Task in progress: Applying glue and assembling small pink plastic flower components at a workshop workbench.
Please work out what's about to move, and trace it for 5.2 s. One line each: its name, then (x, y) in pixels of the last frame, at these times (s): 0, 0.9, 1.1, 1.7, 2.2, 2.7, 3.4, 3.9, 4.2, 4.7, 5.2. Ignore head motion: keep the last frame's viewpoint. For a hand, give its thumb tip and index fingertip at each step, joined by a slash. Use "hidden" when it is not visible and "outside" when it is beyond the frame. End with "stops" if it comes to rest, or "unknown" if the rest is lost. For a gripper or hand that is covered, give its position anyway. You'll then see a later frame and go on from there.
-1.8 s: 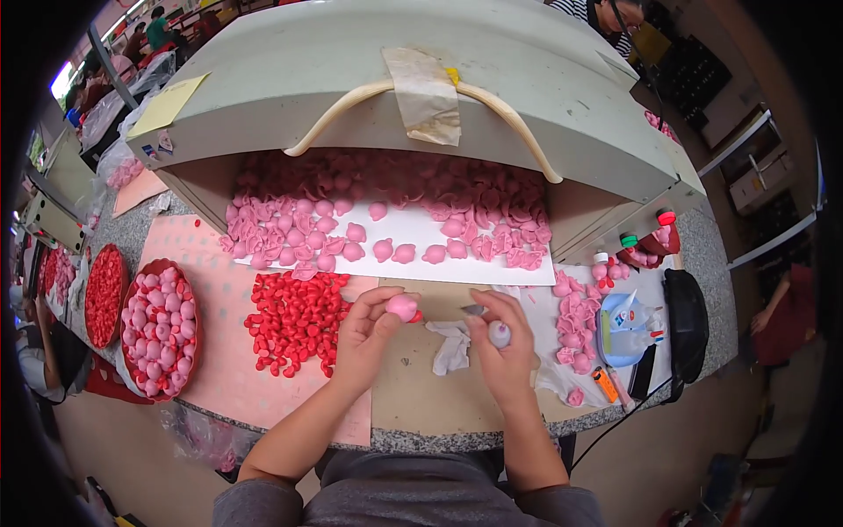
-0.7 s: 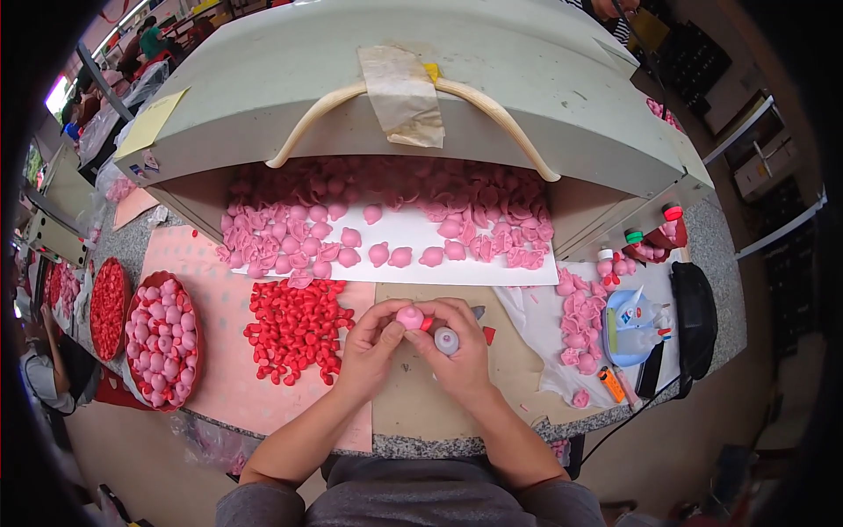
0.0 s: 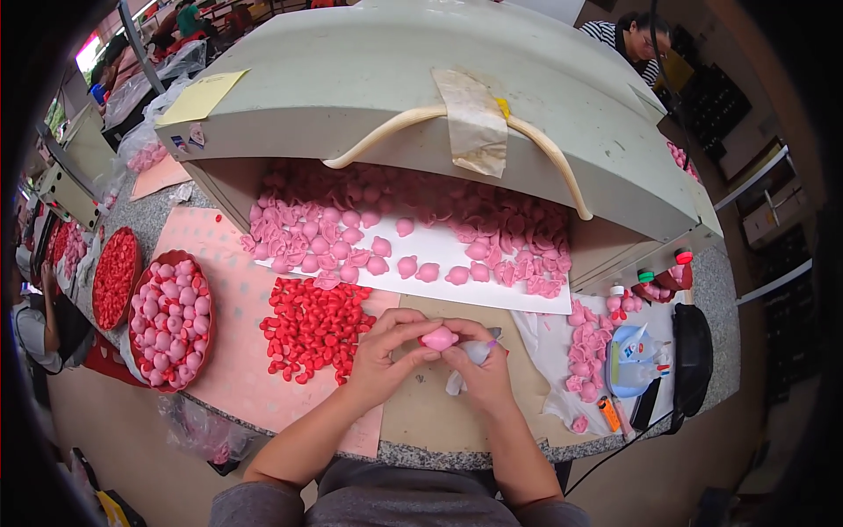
left hand: (435, 355)/(433, 323) (432, 351)/(430, 319) (432, 350)/(426, 318) (435, 357)/(431, 328) (433, 354)/(428, 326) (432, 349)/(428, 320) (432, 349)/(433, 318) (427, 345)/(433, 317) (426, 345)/(432, 321) (423, 347)/(431, 323) (402, 341)/(410, 325)

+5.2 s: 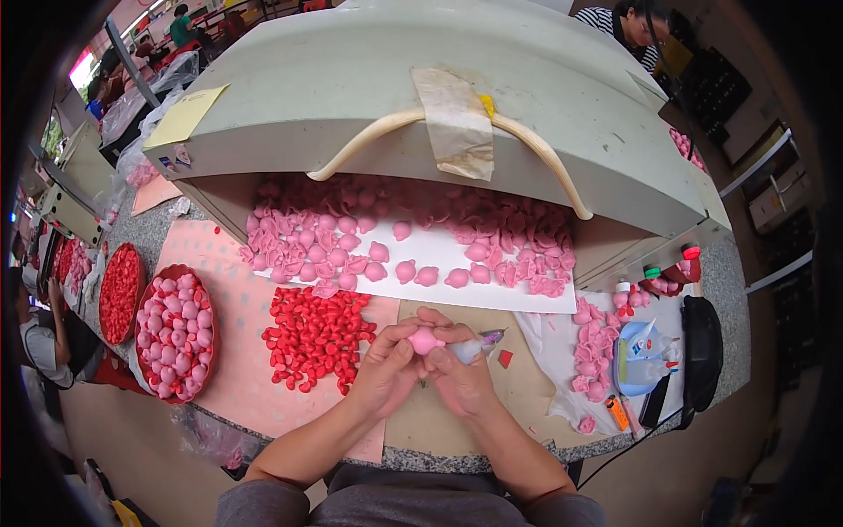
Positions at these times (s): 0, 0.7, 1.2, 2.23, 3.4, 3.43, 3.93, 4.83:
pink round plastic piece with red base: (424, 341) (448, 332) stops
small translucent glue bottle: (468, 350) (488, 341) stops
left hand: (401, 347)/(408, 331) (423, 337)/(438, 322) (422, 330)/(435, 318) stops
right hand: (433, 355)/(440, 333) (463, 340)/(460, 322) (462, 327)/(454, 326) (457, 330)/(449, 329) (457, 328)/(449, 326) (457, 327)/(448, 325) (458, 327)/(452, 331) (462, 328)/(452, 333)

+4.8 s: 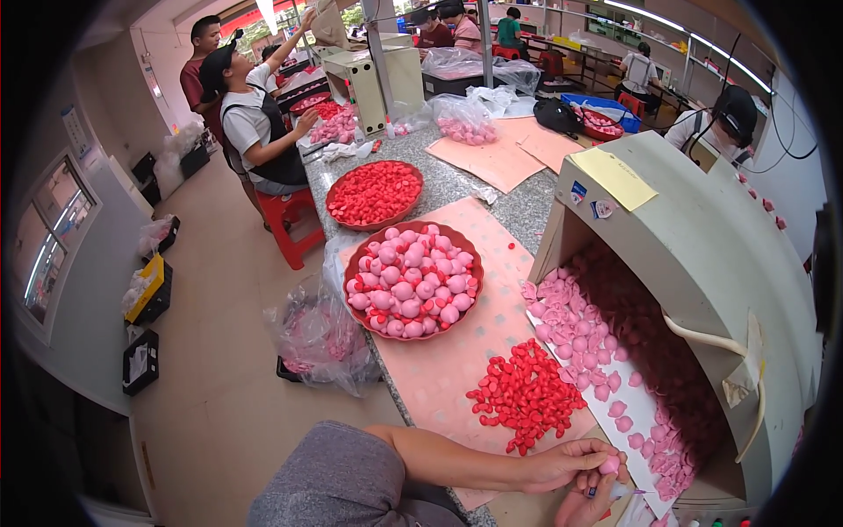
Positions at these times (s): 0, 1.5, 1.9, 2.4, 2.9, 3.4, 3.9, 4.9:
left hand: (602, 452)/(616, 454) (587, 469)/(605, 451) (587, 469)/(605, 451) (592, 448)/(603, 442) (590, 452)/(598, 446) (591, 451)/(599, 449) (591, 447)/(602, 442) (451, 281)/(455, 259)
right hand: (615, 474)/(605, 472) (595, 471)/(607, 459) (596, 470)/(607, 460) (605, 465)/(609, 451) (594, 467)/(603, 453) (594, 465)/(605, 453) (590, 467)/(611, 456) (591, 471)/(604, 458)

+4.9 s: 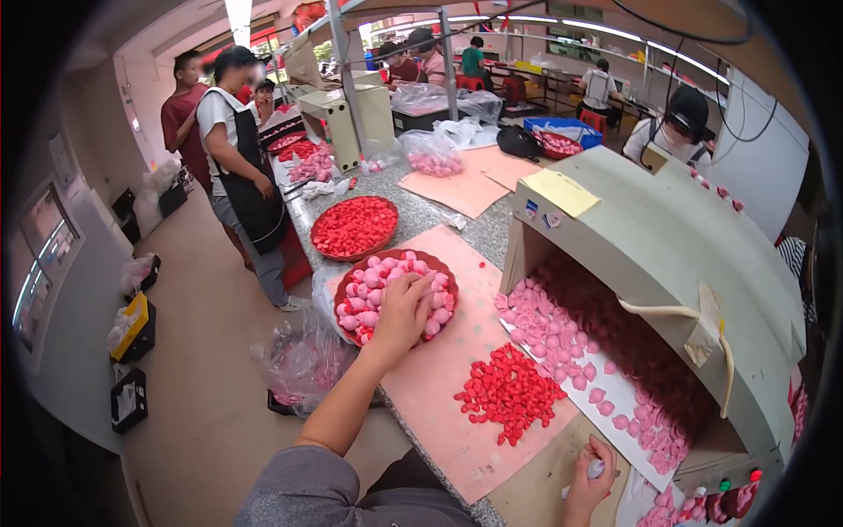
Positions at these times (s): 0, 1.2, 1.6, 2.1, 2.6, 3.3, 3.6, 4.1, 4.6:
small translucent glue bottle: (595, 468) hidden (596, 480) (590, 509) (598, 510) (538, 425) (610, 448) (615, 449) (608, 460)
right hand: (581, 456)/(591, 442) (582, 458)/(591, 445) (582, 464)/(591, 454) (575, 502)/(590, 487) (588, 495)/(602, 484) (532, 429)/(544, 414) (591, 433)/(599, 431) (599, 435)/(602, 432) (591, 443)/(599, 432)

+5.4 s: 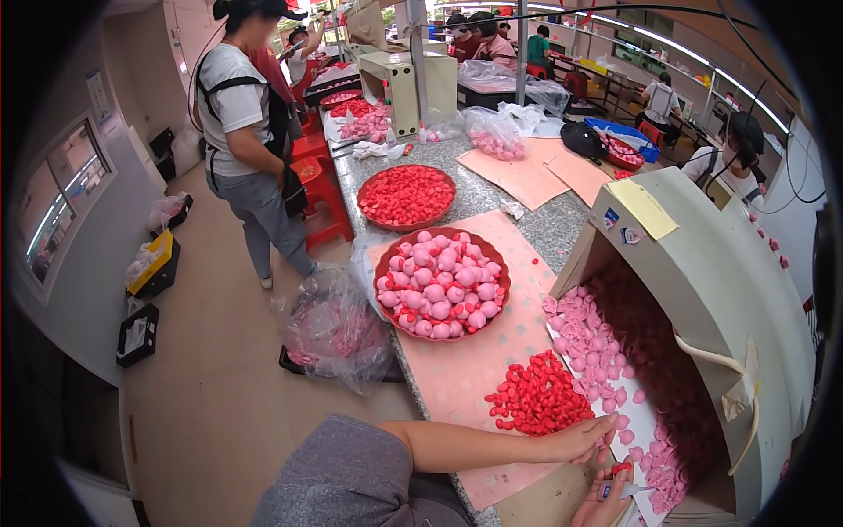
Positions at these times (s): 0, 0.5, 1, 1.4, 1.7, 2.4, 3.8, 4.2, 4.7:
small translucent glue bottle: (628, 490) (631, 491) (635, 491) (637, 486) (637, 485) (636, 484) (632, 520) (642, 510) (625, 498)
small pink plastic shell: (602, 441) hidden hidden hidden hidden (403, 389) hidden hidden hidden
small red plastic piece: (620, 468) (621, 469) (626, 470) (627, 465) (631, 458) (623, 456) (626, 496) (638, 484) (621, 476)
left hand: (613, 417)/(603, 446) (616, 421)/(619, 435) (622, 412)/(620, 428) (588, 410)/(579, 424) (397, 397)/(400, 411) (410, 392)/(412, 386) outside (589, 453)/(601, 446) (607, 444)/(614, 438)
right hand: (626, 471)/(622, 463) (627, 471)/(626, 462) (632, 472)/(632, 460) (634, 468)/(626, 464) (645, 458)/(635, 455) (628, 463)/(635, 447) (632, 501)/(632, 489) (637, 493)/(639, 483) (622, 482)/(626, 470)

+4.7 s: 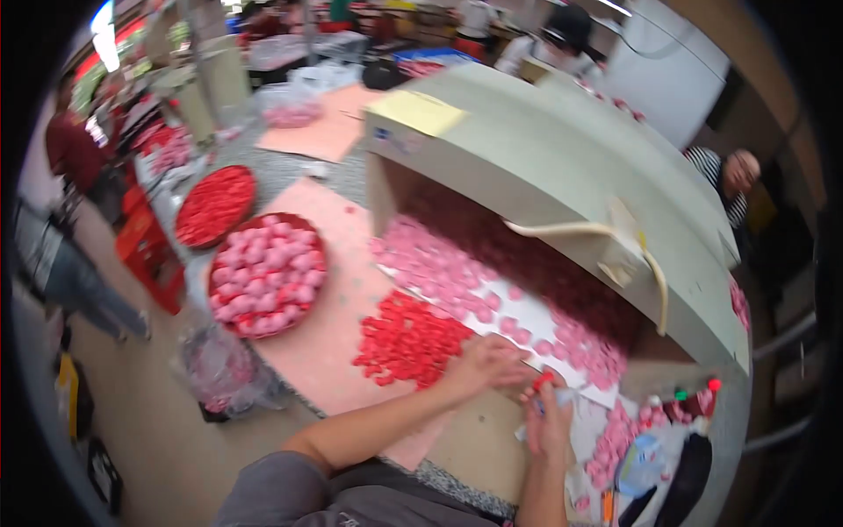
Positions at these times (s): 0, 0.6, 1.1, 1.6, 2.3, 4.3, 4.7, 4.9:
small translucent glue bottle: (561, 398) (555, 409) (547, 407) (551, 407) (545, 400) (558, 404) stops
small pink plastic shell: hidden (516, 372) (526, 380) (531, 382) (523, 381) hidden hidden hidden
left hand: (511, 356)/(517, 346) (515, 382)/(524, 364) (521, 386)/(531, 371) (526, 385)/(533, 374) (519, 385)/(530, 375) (536, 383)/(549, 390) stops
right hand: (547, 385)/(546, 372) (535, 395)/(539, 380) (531, 394)/(533, 381) (533, 393)/(531, 381) (525, 389)/(517, 382) (538, 392)/(532, 395) stops

